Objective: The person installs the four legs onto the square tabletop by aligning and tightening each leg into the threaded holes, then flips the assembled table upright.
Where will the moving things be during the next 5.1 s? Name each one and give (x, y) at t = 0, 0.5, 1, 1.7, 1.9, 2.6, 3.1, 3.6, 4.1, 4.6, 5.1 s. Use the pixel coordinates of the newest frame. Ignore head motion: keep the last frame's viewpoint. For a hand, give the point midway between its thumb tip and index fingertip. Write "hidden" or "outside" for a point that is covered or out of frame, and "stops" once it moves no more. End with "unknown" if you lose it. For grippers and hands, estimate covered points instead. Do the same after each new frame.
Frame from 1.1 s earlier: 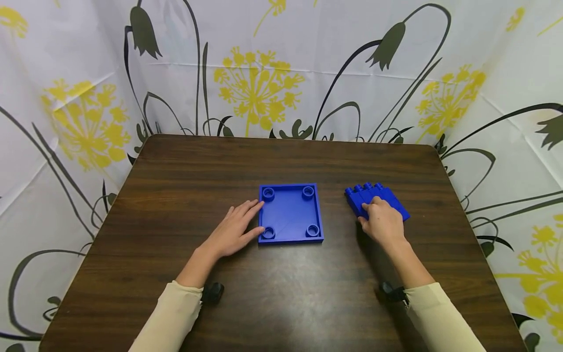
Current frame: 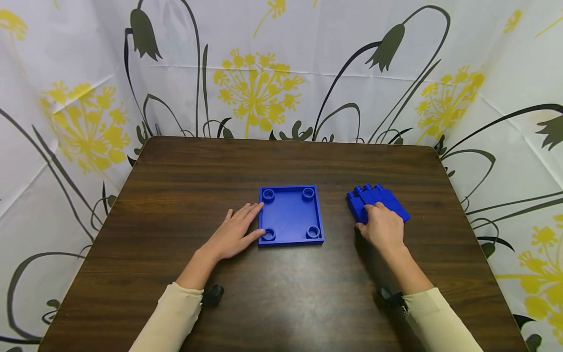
blue square table leg: (358, 210) (357, 210) (357, 209) (354, 195) (345, 187) (289, 181) (271, 181) stops
right hand: (348, 215) (349, 217) (351, 215) (342, 191) (332, 183) (275, 179) (257, 175) (256, 177) (254, 175) (253, 178) (255, 180)

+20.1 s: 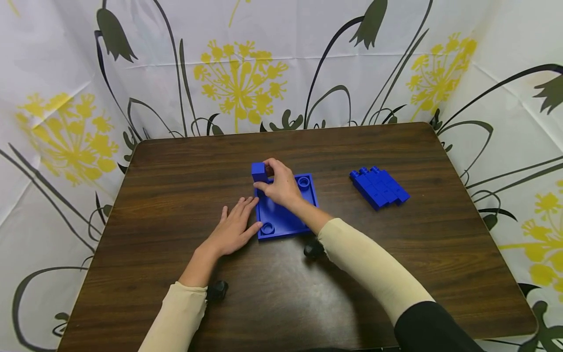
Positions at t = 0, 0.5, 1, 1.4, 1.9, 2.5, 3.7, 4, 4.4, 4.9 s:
blue square table leg: (365, 192) (365, 192) (365, 192) (362, 188) (360, 191) (360, 194) (377, 174) (370, 163) (345, 155) (314, 163)
right hand: (248, 176) (254, 175) (313, 178) (355, 188) (353, 198) (354, 201) (361, 172) (354, 159) (330, 152) (301, 161)

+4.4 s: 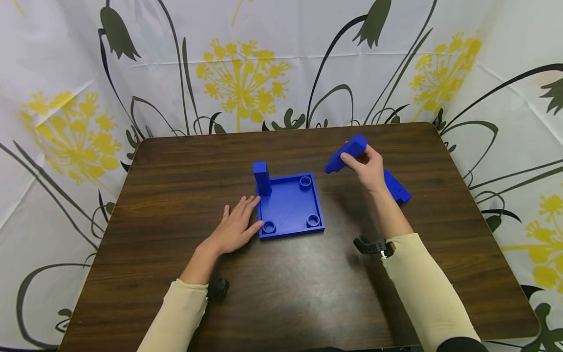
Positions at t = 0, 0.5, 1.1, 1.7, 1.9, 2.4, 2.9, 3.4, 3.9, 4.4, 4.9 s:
blue square table leg: (347, 154) (316, 163) (309, 167) stops
right hand: (332, 151) (303, 161) (296, 165) (294, 169) (293, 169) (292, 165) (288, 166) (290, 169) (290, 168) stops

